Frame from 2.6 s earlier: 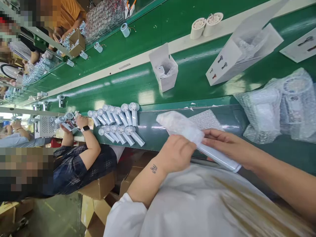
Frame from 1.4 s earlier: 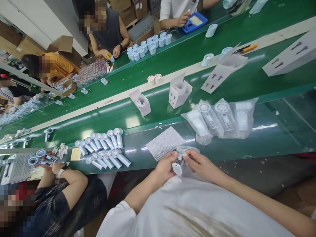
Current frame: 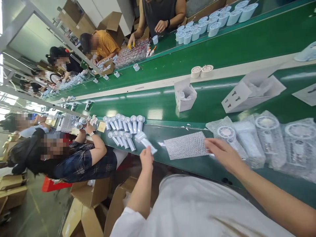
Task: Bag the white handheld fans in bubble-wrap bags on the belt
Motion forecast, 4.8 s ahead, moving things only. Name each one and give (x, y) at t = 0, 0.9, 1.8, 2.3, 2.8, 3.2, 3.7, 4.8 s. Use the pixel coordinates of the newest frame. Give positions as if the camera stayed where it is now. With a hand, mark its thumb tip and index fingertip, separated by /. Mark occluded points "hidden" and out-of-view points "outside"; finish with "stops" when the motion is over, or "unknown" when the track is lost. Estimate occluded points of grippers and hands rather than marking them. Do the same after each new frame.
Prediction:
white handheld fan: (146, 142) hidden (218, 181) (205, 169) (213, 175) (255, 190) hidden hidden
bubble-wrap bag: (186, 145) (189, 145) (195, 151) (199, 156) (218, 170) (282, 197) hidden hidden
left hand: (149, 144)/(150, 154) (198, 156)/(200, 157) (204, 167)/(206, 173) (207, 181)/(203, 182) (203, 173)/(202, 176) (264, 227)/(246, 168) unknown

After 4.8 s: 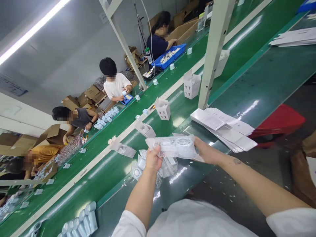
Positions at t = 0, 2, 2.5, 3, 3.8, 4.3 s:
white handheld fan: (138, 173) (138, 173) (138, 173) (136, 184) (112, 207) hidden
bubble-wrap bag: (137, 172) (137, 172) (137, 172) (134, 181) (112, 207) hidden
white product box: hidden (124, 166) (107, 166) stops
white product box: hidden hidden hidden (166, 165) (120, 204) (125, 192)
left hand: (161, 145)/(158, 141) (125, 174)/(126, 170) (108, 170)/(109, 165) (149, 191)/(152, 186) (102, 215)/(97, 210) (130, 201)/(128, 197)

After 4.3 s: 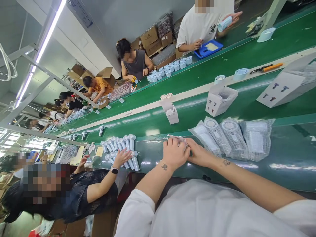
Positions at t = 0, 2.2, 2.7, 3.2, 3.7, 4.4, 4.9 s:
white product box: (177, 140) hidden (154, 116) stops
bubble-wrap bag: hidden (249, 214) (283, 234) (246, 189) (143, 163) (163, 148) (169, 147)
white handheld fan: (131, 159) (131, 159) (131, 159) (131, 159) (131, 159) (135, 155) (150, 153)
right hand: (184, 154)/(180, 143) (258, 215)/(268, 217) (284, 235)/outside unknown

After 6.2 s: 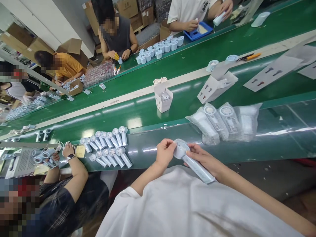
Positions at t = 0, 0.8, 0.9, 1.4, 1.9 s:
bubble-wrap bag: (181, 148) (176, 141) (173, 139) (170, 145) (172, 143)
left hand: (175, 143)/(175, 145) (173, 145)/(172, 145) (175, 144)/(171, 145) (173, 155)/(175, 157) (175, 157)/(179, 156)
right hand: (184, 151)/(186, 147) (187, 145)/(188, 143) (187, 146)/(186, 143) (186, 153)/(185, 147) (188, 151)/(189, 147)

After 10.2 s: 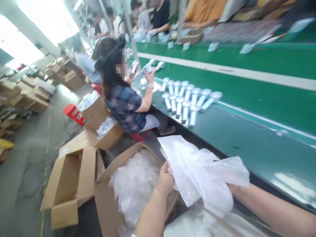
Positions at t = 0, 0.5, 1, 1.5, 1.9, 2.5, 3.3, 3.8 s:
bunch of bubble-wrap bags: (202, 172) (305, 153) (296, 139) (308, 146) outside outside outside outside
white handheld fan: (193, 115) (193, 115) (193, 115) (193, 115) (193, 115) (198, 122) outside outside
left hand: (184, 172)/(179, 164) (283, 140)/(271, 141) (307, 164)/(296, 143) (300, 155)/(313, 142) (307, 158)/outside (214, 118)/(205, 120) outside outside

